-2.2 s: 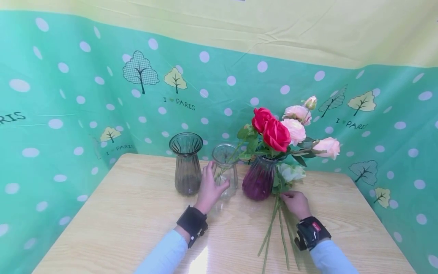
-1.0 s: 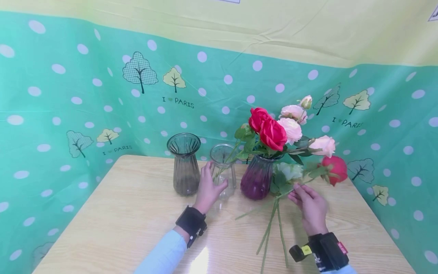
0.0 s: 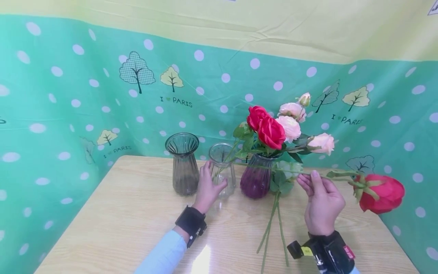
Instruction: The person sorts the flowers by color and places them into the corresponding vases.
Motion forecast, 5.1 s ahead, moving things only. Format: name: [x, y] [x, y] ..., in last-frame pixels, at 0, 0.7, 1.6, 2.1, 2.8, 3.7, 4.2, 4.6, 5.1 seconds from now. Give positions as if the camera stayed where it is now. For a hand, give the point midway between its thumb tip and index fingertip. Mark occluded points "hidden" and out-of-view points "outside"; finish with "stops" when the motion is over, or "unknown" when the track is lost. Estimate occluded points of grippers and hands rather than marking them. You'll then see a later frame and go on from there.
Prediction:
red rose: [380, 193] [367, 181] [332, 151] [318, 163] [310, 149] [272, 130] [267, 130] [268, 130] [270, 134]
right hand: [310, 173] [293, 161] [265, 151] [260, 156] [270, 149] [243, 140] [239, 139] [240, 141] [238, 152]

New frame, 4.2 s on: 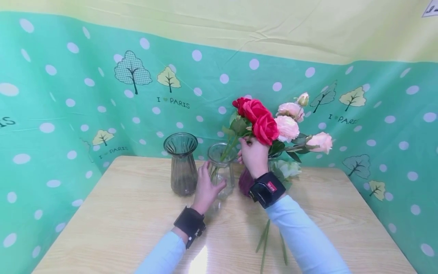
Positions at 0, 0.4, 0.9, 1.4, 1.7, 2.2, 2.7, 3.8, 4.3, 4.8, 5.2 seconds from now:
red rose: [266, 129] [266, 130] [269, 134] [270, 140] stops
pale green rose: [287, 168] [287, 168] [287, 168] [287, 168] [287, 168] [287, 168] [287, 168] [286, 169] [290, 170] [317, 173] [332, 178]
left hand: [214, 171] [214, 171] [214, 171] [215, 171] [214, 171] [210, 172] [190, 172] [176, 164] stops
right hand: [237, 138] [238, 140] [236, 151] [252, 165] [276, 175] [284, 194] [283, 197] [274, 201] [277, 197] [285, 191] [289, 184]

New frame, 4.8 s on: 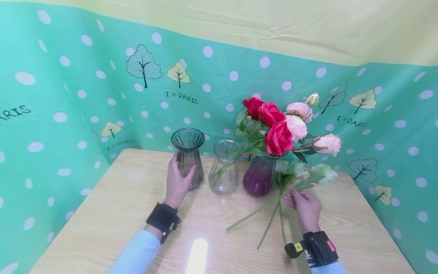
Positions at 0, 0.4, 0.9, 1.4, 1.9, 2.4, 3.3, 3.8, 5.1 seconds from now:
pale green rose: [323, 174] [339, 179] [354, 182] [351, 170] [339, 162] [324, 150] [303, 139] [289, 125] [256, 103]
right hand: [290, 190] [294, 184] [295, 168] [285, 158] [273, 152] [259, 146] [244, 140] [235, 136] [215, 129]

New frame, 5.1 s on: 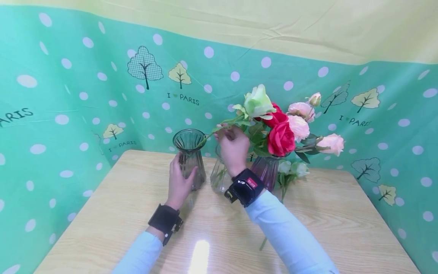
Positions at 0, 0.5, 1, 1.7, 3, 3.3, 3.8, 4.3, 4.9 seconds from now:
pale green rose: [258, 104] [245, 105] [240, 111] [230, 113] stops
right hand: [217, 129] [209, 132] [206, 139] [201, 141] [217, 149] [234, 160] [274, 179] [292, 188] [291, 190]

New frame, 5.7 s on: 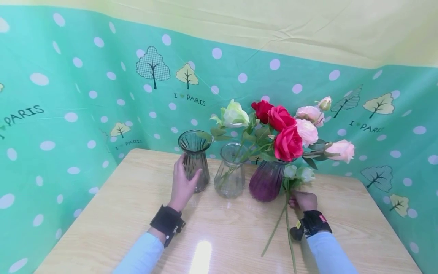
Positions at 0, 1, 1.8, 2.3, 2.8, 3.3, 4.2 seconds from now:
pale green rose: [307, 175] [330, 184] [357, 185] [364, 192] [354, 178] [330, 162] [294, 140]
right hand: [291, 196] [304, 194] [311, 179] [307, 171] [288, 159] [266, 150] [236, 137]

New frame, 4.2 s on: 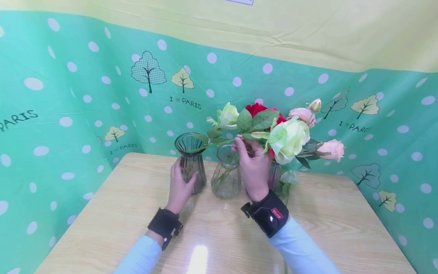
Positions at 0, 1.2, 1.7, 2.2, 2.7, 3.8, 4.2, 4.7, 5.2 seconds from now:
pale green rose: [288, 139] [250, 129] [233, 130] [225, 131] [224, 133] [204, 134] stops
right hand: [233, 138] [209, 137] [203, 139] [198, 143] [198, 144] [262, 178] [288, 190] [292, 203] [285, 206]

